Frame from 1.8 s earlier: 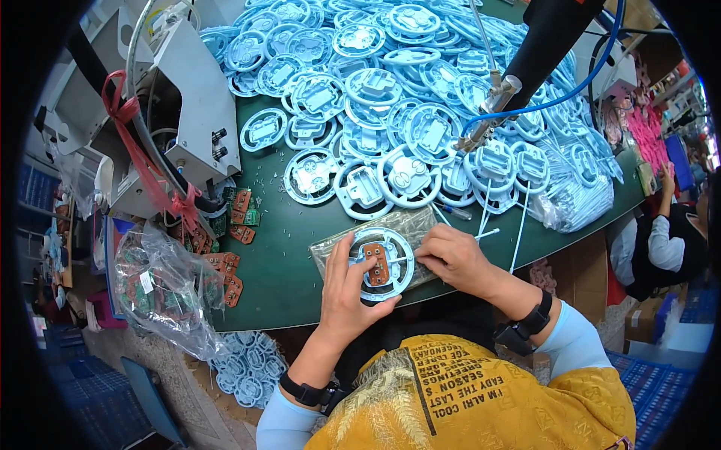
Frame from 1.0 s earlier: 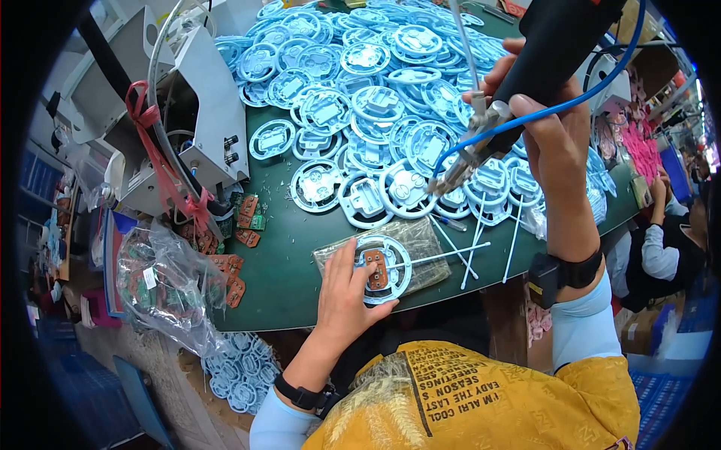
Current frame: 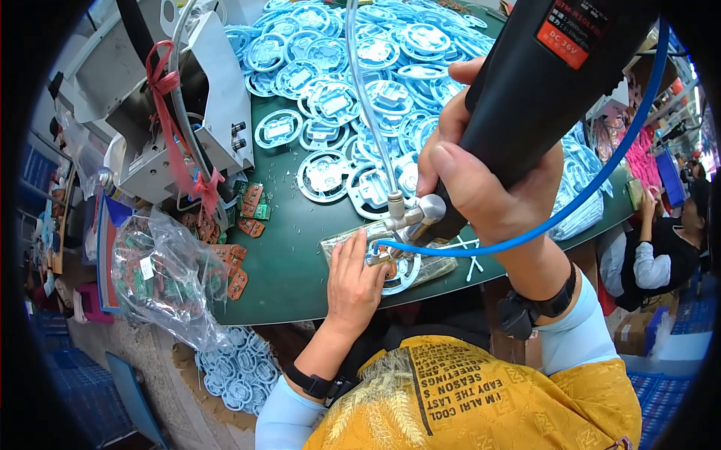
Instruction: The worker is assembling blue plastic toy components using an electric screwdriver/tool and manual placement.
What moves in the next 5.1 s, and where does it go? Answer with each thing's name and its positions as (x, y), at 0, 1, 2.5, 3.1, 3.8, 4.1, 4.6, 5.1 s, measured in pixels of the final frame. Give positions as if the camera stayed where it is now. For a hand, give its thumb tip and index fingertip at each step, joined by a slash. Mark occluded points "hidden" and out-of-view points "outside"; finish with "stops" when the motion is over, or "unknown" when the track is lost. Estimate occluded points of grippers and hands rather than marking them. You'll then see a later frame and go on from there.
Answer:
black electric screwdriver: (524, 107) (478, 82) (567, 91) (546, 116) (529, 128) (532, 125) (539, 113) (532, 122)
left hand: (385, 268)/(378, 261) (383, 267)/(383, 255) (308, 408)/(301, 410) (317, 411)/(311, 411) (320, 412)/(315, 410) (322, 411)/(318, 409) (325, 409)/(322, 406) (326, 410)/(324, 406)
right hand: (438, 149)/(455, 62) (399, 122)/(429, 57) (519, 103)/(508, 25) (471, 150)/(464, 55) (437, 178)/(448, 80) (441, 173)/(449, 76) (453, 157)/(456, 66) (440, 169)/(447, 75)

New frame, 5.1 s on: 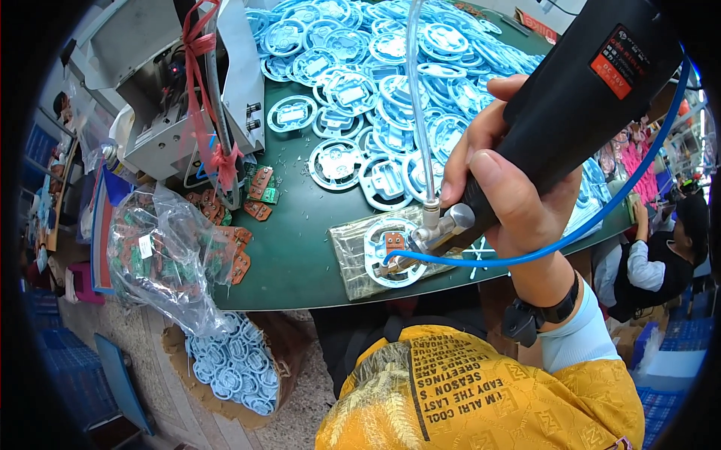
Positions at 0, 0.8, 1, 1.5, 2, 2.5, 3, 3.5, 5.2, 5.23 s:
black electric screwdriver: (558, 124) (558, 158) (546, 160) (581, 144) (568, 154) (600, 86) (572, 74) stops
blue wheel cover: (337, 164) (337, 164) (337, 164) (337, 164) (337, 164) (337, 164) (319, 152) (329, 190) (391, 252) (391, 252)
left hand: (319, 403)/(316, 399) (396, 287)/(378, 226) (394, 284)/(378, 227) (401, 279)/(395, 239) (401, 281)/(395, 241) (395, 271)/(389, 232) (330, 177)/(324, 164) (293, 213)/(298, 203) (366, 260)/(373, 252) (366, 260)/(374, 252)
right hand: (476, 158)/(485, 73) (461, 191)/(480, 112) (436, 219)/(455, 122) (499, 176)/(507, 87) (480, 184)/(504, 117) (565, 92)/(578, 62) (572, 178)/(586, 163) (353, 214)/(350, 191) (407, 291)/(388, 220) (407, 291)/(388, 221)

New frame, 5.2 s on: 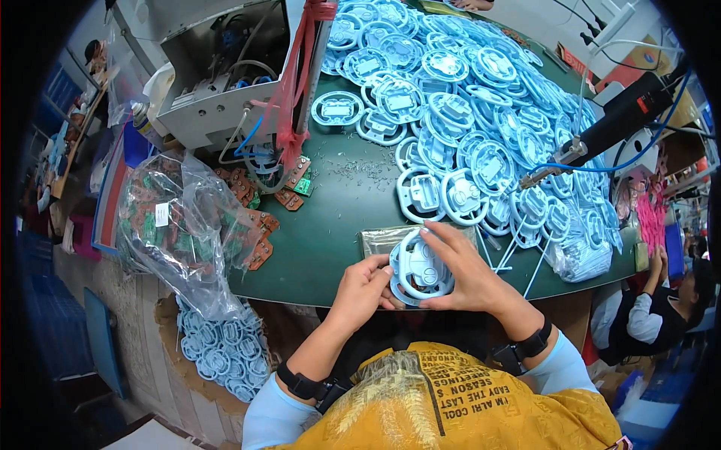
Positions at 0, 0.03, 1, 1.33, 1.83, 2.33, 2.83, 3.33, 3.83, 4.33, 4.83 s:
left hand: (391, 267)/(398, 261) (391, 267)/(398, 260) (389, 267)/(398, 259) (384, 266)/(385, 257) (401, 277)/(396, 267) (403, 278)/(404, 270) (390, 270)/(394, 256) (388, 270)/(398, 257) (397, 270)/(396, 262) (392, 271)/(390, 263) (389, 284)/(398, 268)
right hand: (426, 304)/(422, 233) (426, 304)/(421, 234) (422, 308)/(415, 240) (433, 306)/(432, 225) (424, 290)/(435, 223) (421, 296)/(431, 225) (422, 306)/(418, 240) (423, 307)/(412, 241) (416, 310)/(410, 247) (502, 255)/(516, 216) (591, 141)/(599, 101)

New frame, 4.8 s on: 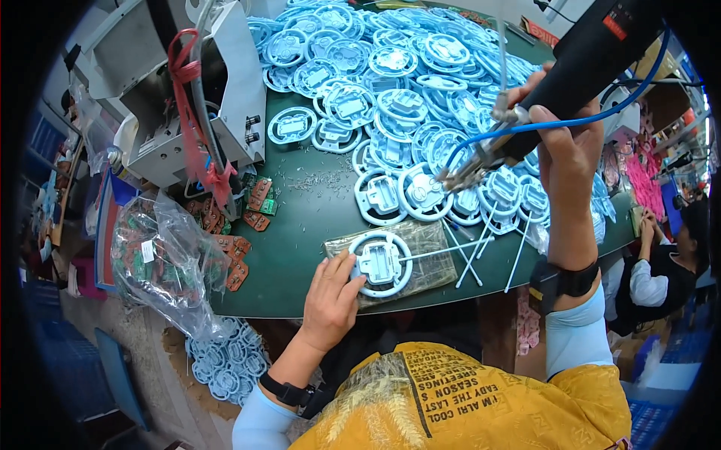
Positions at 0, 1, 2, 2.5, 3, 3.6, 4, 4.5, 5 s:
black electric screwdriver: (569, 84) (452, 93) (405, 133) (400, 121) (471, 204) (553, 202) (459, 225) (572, 148) (599, 142)
thin blue plastic stick: (447, 250) (438, 254) (431, 262) (432, 263) (428, 264) (422, 265) (418, 264) (432, 264) (448, 263)
left hand: (359, 289)/(364, 273) (388, 297)/(376, 256) (394, 296)/(343, 237) (395, 296)/(345, 239) (394, 297)/(353, 239) (396, 296)/(356, 239) (397, 298)/(358, 240) (387, 298)/(355, 248) (150, 194)/(129, 177)
right hand: (534, 110)/(539, 62) (392, 119)/(405, 64) (379, 138)/(377, 58) (373, 143)/(370, 85) (432, 229)/(443, 108) (591, 154)/(552, 128) (437, 238)/(444, 128) (506, 166)/(530, 100) (560, 147)/(579, 106)

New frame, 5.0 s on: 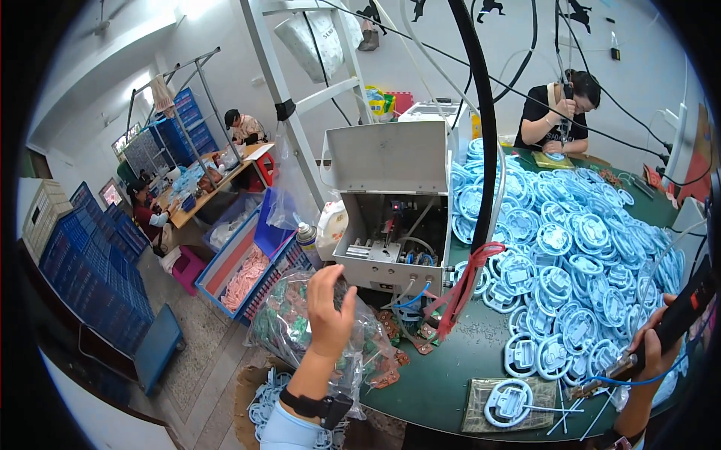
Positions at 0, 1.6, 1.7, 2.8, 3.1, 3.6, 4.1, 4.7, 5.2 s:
black electric screwdriver: (674, 324) (649, 347) (645, 350) (607, 375) (647, 353) (636, 344) (656, 319) (620, 313) (677, 311)
thin blue plastic stick: (557, 409) hidden hidden hidden hidden hidden (572, 406) (577, 399) (594, 396)
left hand: (353, 290)/(342, 269) (492, 430)/(503, 391) (494, 430)/(505, 390) (490, 421)/(504, 389) (504, 427)/(514, 384) (505, 424)/(517, 383) (503, 425)/(516, 386) (502, 424)/(515, 389) (492, 380)/(495, 366)
right hand: (649, 332)/(670, 295) (619, 357)/(637, 308) (612, 360)/(631, 312) (557, 395)/(588, 340) (607, 369)/(630, 319) (595, 360)/(609, 330) (621, 337)/(640, 295) (585, 335)/(605, 307) (676, 283)/(687, 246)

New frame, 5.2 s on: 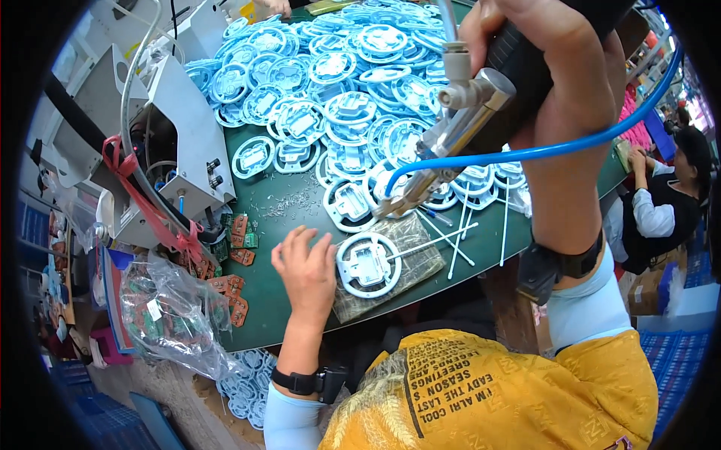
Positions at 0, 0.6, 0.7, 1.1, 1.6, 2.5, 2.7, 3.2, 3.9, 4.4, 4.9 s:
black electric screwdriver: (541, 56) (400, 88) (398, 94) (397, 106) (484, 94) (464, 119) (489, 144) (517, 70) (500, 53) stops
blue wheel base with circuit board: (367, 264) (369, 262) (370, 262) (369, 262) (366, 260) (366, 261) (367, 261) (363, 267) (310, 299) (318, 309) (323, 303)
blue wheel cover: hidden hidden hidden hidden hidden hidden hidden hidden (312, 292) (320, 304) (325, 299)
thin blue plastic stick: (435, 240) (417, 243) (416, 243) (437, 250) (462, 259) (446, 277) (448, 281) (478, 270) (398, 391) (400, 439) (246, 391)
left hand: (335, 251)/(325, 236) (387, 290)/(367, 244) (387, 291)/(367, 245) (387, 288)/(367, 245) (389, 285)/(397, 258) (391, 283)/(400, 259) (393, 285)/(404, 264) (382, 292)/(370, 253) (313, 309)/(294, 299) (330, 318)/(309, 312) (341, 323)/(302, 294)
right hand: outside (344, 146)/(360, 81) (347, 147)/(362, 80) (348, 164)/(366, 102) (401, 127)/(418, 58) (393, 158)/(410, 95) (407, 184)/(428, 121) (458, 69)/(483, 36) (456, 230)/(461, 219) (330, 328)/(345, 312) (372, 308)/(374, 301)

